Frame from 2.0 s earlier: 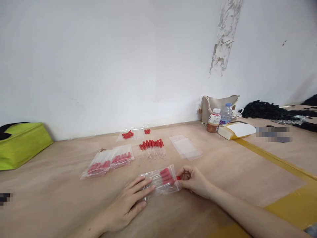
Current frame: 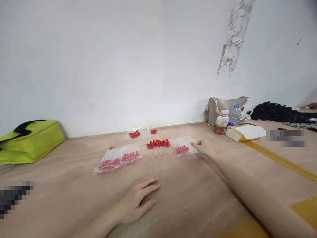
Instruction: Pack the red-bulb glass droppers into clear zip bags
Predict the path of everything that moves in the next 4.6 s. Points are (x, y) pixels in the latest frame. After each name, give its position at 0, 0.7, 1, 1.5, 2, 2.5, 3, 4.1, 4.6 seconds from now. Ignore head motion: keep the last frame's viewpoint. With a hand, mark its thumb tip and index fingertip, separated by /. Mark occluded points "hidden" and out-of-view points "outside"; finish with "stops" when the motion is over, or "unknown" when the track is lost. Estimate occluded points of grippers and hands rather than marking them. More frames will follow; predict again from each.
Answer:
clear zip bag: (193, 145) (194, 137) (166, 150) (159, 181) (154, 182) (156, 182) (157, 182) (162, 182) (162, 183)
red-bulb glass dropper: hidden hidden hidden (169, 147) (169, 144) (188, 164) (182, 166) (166, 187) (165, 191)
left hand: (153, 201)/(162, 187) (153, 202)/(162, 187) (145, 181)/(137, 158) (153, 198)/(160, 188) (154, 202)/(161, 186) (155, 203)/(162, 187) (155, 204)/(162, 187) (151, 205)/(157, 183) (152, 204)/(159, 192)
right hand: (191, 145)/(196, 148) (200, 133)/(200, 133) (177, 157)/(173, 158) (172, 148)/(169, 146) (167, 144)/(167, 142) (189, 160)/(194, 153) (182, 161)/(189, 156) (180, 184)/(176, 186) (179, 184)/(177, 187)

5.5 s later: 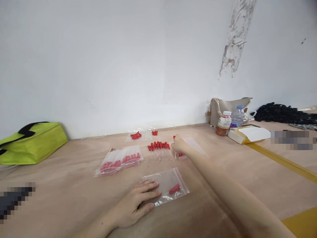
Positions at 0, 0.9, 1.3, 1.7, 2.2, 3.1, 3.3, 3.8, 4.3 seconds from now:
red-bulb glass dropper: (175, 146) (193, 162) (180, 169) (169, 184) (166, 186) stops
red-bulb glass dropper: hidden hidden hidden hidden hidden hidden (177, 148) (194, 164) (187, 167)
left hand: (154, 205)/(163, 192) (153, 204)/(160, 184) (152, 203)/(159, 182) (152, 203)/(159, 182) (153, 203)/(163, 190) (154, 205)/(163, 193) (153, 205)/(162, 193) (153, 204)/(161, 183) (154, 203)/(161, 183)
right hand: (172, 145)/(172, 139) (192, 160)/(195, 149) (182, 163)/(184, 160) (178, 181)/(179, 175) (179, 169)/(178, 169) unknown

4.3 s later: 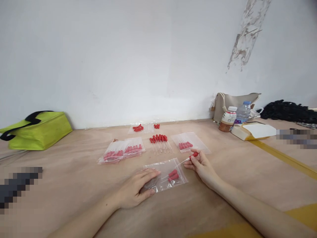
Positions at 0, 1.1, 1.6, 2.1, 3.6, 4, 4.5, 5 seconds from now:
red-bulb glass dropper: (188, 159) (165, 171) (165, 172) (164, 173) hidden hidden hidden hidden
red-bulb glass dropper: hidden hidden hidden (170, 140) (174, 165) (164, 172) stops
left hand: (154, 191)/(161, 173) (153, 190)/(161, 173) (153, 190)/(163, 180) (154, 191)/(163, 180) (153, 190)/(160, 171) (153, 190)/(161, 172) (153, 190)/(162, 177) (154, 192)/(163, 176)
right hand: (190, 154)/(192, 150) (179, 167)/(174, 163) (180, 152)/(178, 150) (168, 142)/(169, 136) (180, 161)/(182, 157) (175, 166)/(174, 168) (175, 143)/(177, 139) (172, 138)/(172, 140)

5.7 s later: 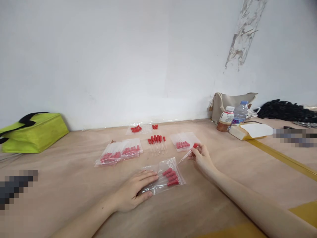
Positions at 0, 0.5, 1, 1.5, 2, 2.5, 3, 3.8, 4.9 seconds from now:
clear zip bag: (163, 176) (163, 175) (163, 175) (161, 175) (164, 175) (183, 144) (178, 140) stops
clear zip bag: hidden (196, 143) (196, 143) (196, 143) (196, 143) (196, 143) (196, 143) (194, 142) (165, 200)
red-bulb glass dropper: (188, 154) (178, 157) (169, 164) (160, 171) (160, 172) hidden hidden hidden hidden
left hand: (151, 194)/(161, 178) (151, 194)/(160, 178) (150, 193)/(160, 177) (150, 193)/(159, 177) (152, 193)/(163, 183) (150, 192)/(158, 173) (150, 192)/(158, 176) (150, 193)/(158, 179) (146, 189)/(158, 173)
right hand: (191, 148)/(195, 145) (182, 154)/(186, 153) (175, 160)/(175, 161) (172, 166)/(167, 167) (171, 166)/(171, 167) (193, 140)/(190, 141) (184, 142)/(186, 143) (201, 140)/(202, 141) (172, 172)/(168, 184)

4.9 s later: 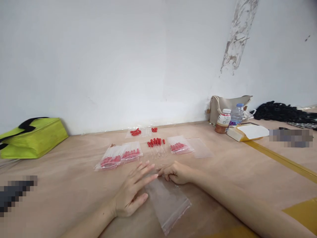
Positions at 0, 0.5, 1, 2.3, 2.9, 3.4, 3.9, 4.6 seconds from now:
clear zip bag: (166, 202) (157, 189) (158, 184) (162, 178) (165, 178) (166, 178) (166, 177) (169, 179)
red-bulb glass dropper: (165, 146) (165, 146) (171, 143) (173, 179) (169, 185) stops
red-bulb glass dropper: hidden hidden hidden hidden hidden hidden (166, 143) (185, 164)
left hand: (147, 192)/(158, 175) (151, 193)/(156, 183) (152, 199)/(160, 186) (154, 193)/(160, 174) (152, 194)/(159, 184) (152, 195)/(161, 189) (152, 196)/(160, 189) (152, 194)/(160, 181)
right hand: (172, 175)/(168, 186) (167, 144)/(165, 142) (172, 143)/(173, 134) (182, 179)/(183, 173) (184, 179)/(182, 183) (169, 146)/(169, 146) (167, 140)/(167, 133) (190, 155)/(193, 155)

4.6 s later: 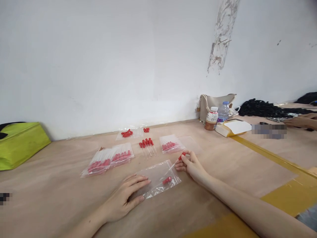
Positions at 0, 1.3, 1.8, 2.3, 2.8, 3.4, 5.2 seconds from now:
red-bulb glass dropper: (176, 163) (159, 184) (159, 183) (159, 183) (159, 183) (160, 182) hidden
red-bulb glass dropper: hidden (152, 146) (156, 144) (157, 143) (186, 156) (169, 167) (159, 180)
red-bulb glass dropper: hidden hidden hidden hidden hidden (155, 147) (164, 140)
left hand: (143, 196)/(151, 182) (142, 198)/(153, 190) (142, 198)/(153, 189) (141, 198)/(152, 189) (142, 196)/(150, 179) (142, 195)/(149, 177) (141, 197)/(153, 188)
right hand: (180, 154)/(184, 154) (151, 145)/(152, 144) (152, 144)/(153, 144) (154, 143)/(156, 139) (187, 149)/(191, 147) (176, 164)/(178, 162) (162, 134)/(162, 132)

